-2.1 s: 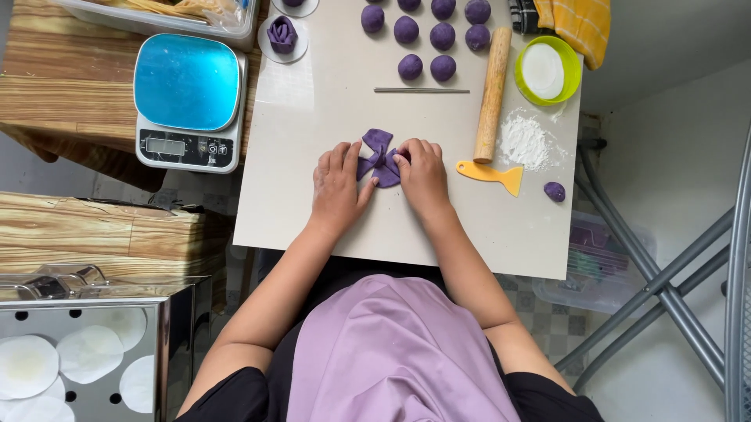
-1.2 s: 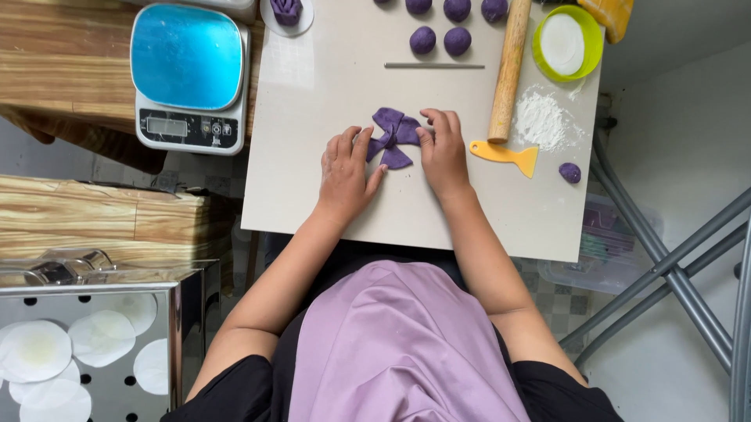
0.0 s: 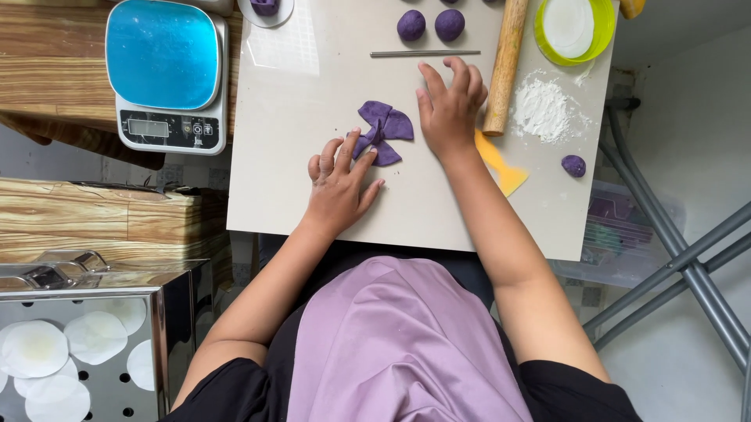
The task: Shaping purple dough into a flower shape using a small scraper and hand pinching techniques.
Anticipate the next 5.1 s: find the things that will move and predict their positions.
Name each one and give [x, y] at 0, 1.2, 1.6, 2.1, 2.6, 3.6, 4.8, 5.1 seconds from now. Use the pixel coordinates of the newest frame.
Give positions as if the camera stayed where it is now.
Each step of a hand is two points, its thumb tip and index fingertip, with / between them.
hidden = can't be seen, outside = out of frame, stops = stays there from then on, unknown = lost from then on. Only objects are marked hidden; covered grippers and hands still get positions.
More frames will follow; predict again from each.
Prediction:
thin metal chopstick: [425, 53] [424, 108] [420, 142] [417, 147] [417, 151] [417, 161] [411, 168] [412, 156]
yellow plastic scraper: [499, 164] [482, 163] stops
left hand: [380, 179]/[372, 156] [335, 147]/[334, 157] [396, 186]/[363, 139] [393, 190]/[365, 147] [390, 192]/[366, 157] [394, 203]/[368, 156] [391, 208]/[370, 165] [398, 189]/[365, 140]
right hand: [422, 91]/[423, 68] [413, 115]/[420, 111] [396, 144]/[403, 142] [402, 150]/[399, 152] [403, 160]/[396, 158] [402, 162]/[393, 160] [410, 166]/[411, 167] [404, 153]/[405, 157]

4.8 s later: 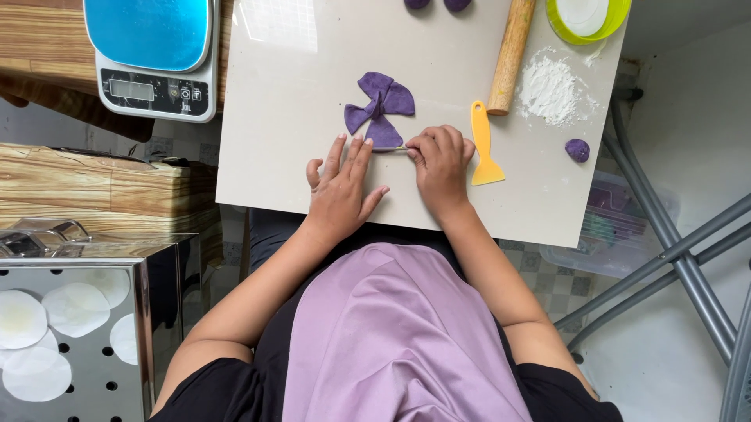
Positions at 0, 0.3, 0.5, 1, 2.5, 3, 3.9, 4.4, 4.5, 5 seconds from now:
thin metal chopstick: [411, 148] [412, 136] [412, 139] [414, 153] [411, 159] [413, 159] [412, 145] [458, 115] [463, 109] [463, 109]
left hand: [389, 189]/[368, 142] [396, 169]/[364, 116] [397, 178]/[365, 123] [388, 191]/[367, 142] [387, 197]/[366, 148] [394, 193]/[372, 141] [378, 196]/[376, 172] [369, 166]/[371, 150] [369, 163]/[369, 148] [369, 156]/[369, 157]
right hand: [410, 145]/[410, 147] [404, 132]/[405, 135] [405, 145]/[402, 142] [404, 165]/[399, 159] [392, 154]/[396, 155] [392, 152]/[395, 153] [393, 159]/[390, 159] [453, 128]/[451, 133] [439, 131]/[436, 130] [383, 158]/[394, 149]

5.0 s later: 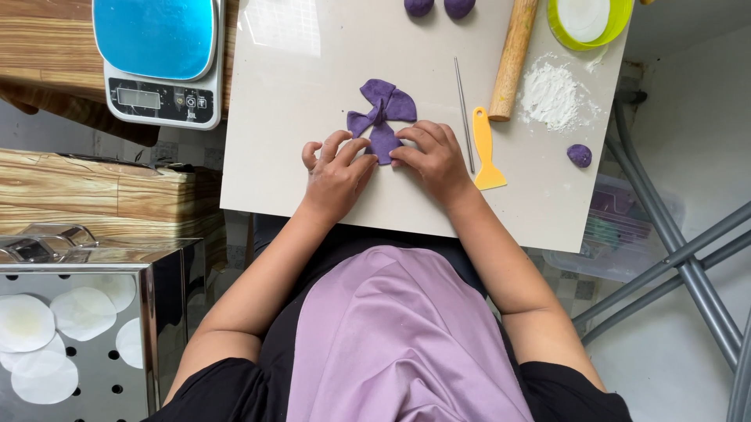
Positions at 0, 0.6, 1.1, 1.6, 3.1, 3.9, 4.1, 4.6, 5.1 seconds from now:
purple dough flower with flat petals: [380, 118] [381, 114] [381, 113] [381, 112] [384, 102] [385, 104] [384, 104] [383, 103] [380, 108]
left hand: [371, 161]/[372, 162] [369, 165]/[374, 150] [372, 150]/[374, 150] [370, 140]/[373, 141] [363, 108]/[372, 104] [364, 124]/[379, 100] [359, 122]/[376, 101] [356, 117]/[366, 96] [355, 116]/[352, 116]
right hand: [385, 163]/[396, 154] [377, 157]/[386, 153] [394, 146]/[397, 145] [396, 137]/[397, 131] [395, 114]/[396, 113] [396, 115]/[397, 117] [396, 116]/[396, 117] [402, 121]/[395, 113] [416, 110]/[408, 102]

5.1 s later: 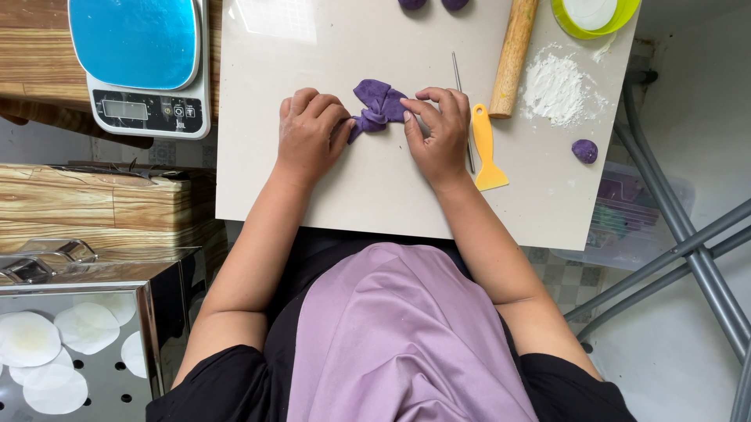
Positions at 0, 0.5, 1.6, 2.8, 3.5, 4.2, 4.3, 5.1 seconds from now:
thin metal chopstick: [464, 113] [464, 113] [458, 120] [381, 142] [377, 151] [376, 152] [374, 154] [365, 156]
left hand: [349, 119]/[345, 119] [352, 118]/[348, 107] [355, 138]/[355, 122] [343, 134]/[346, 95] [335, 148]/[335, 109] [332, 139]/[337, 98] [328, 143]/[333, 101] [314, 148]/[323, 113]
right hand: [411, 111]/[403, 104] [412, 110]/[404, 103] [463, 138]/[472, 136] [392, 150]/[396, 152] [384, 157]/[381, 153] [370, 156]/[379, 152] [369, 158]/[375, 155] [369, 166]/[368, 163]

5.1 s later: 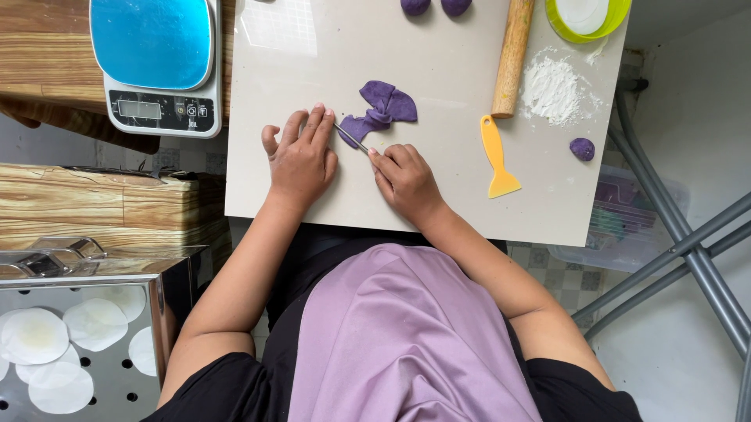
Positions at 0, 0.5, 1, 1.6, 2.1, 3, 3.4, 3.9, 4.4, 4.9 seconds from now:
left hand: [322, 147]/[330, 113] [314, 154]/[324, 125] [350, 133]/[351, 88] [336, 161]/[339, 110] [327, 171]/[328, 123] [336, 167]/[338, 119] [332, 172]/[333, 131] [350, 153]/[346, 110] [339, 167]/[337, 120] [333, 176]/[332, 130]
right hand: [375, 163]/[374, 160] [375, 163]/[370, 162] [383, 149]/[376, 133] [379, 159]/[366, 150] [374, 163]/[364, 152] [375, 160]/[363, 151] [371, 162]/[364, 154] [372, 153]/[368, 148] [371, 161]/[366, 158] [369, 164]/[362, 164]

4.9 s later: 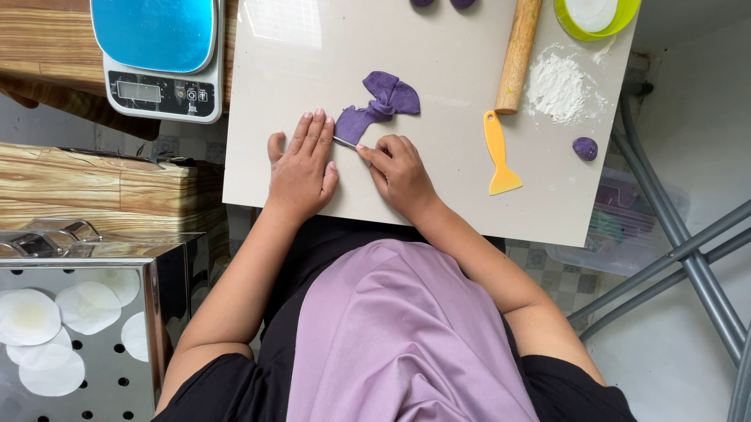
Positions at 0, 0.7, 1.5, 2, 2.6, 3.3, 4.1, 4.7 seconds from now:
thin metal chopstick: [363, 150] [365, 146] [360, 151] [358, 155] [370, 141] [367, 155] [375, 161] [425, 158]
left hand: [332, 166]/[333, 120] [340, 164]/[332, 119] [331, 162]/[326, 133] [324, 161]/[323, 141] [348, 138]/[344, 91] [328, 163]/[326, 124] [320, 140]/[323, 134] [342, 137]/[326, 125]
right hand: [369, 156]/[363, 155] [372, 150]/[366, 146] [366, 159]/[359, 155] [367, 159]/[356, 154] [378, 147]/[366, 132] [372, 157]/[368, 151] [384, 155]/[386, 154] [448, 144]/[449, 144]

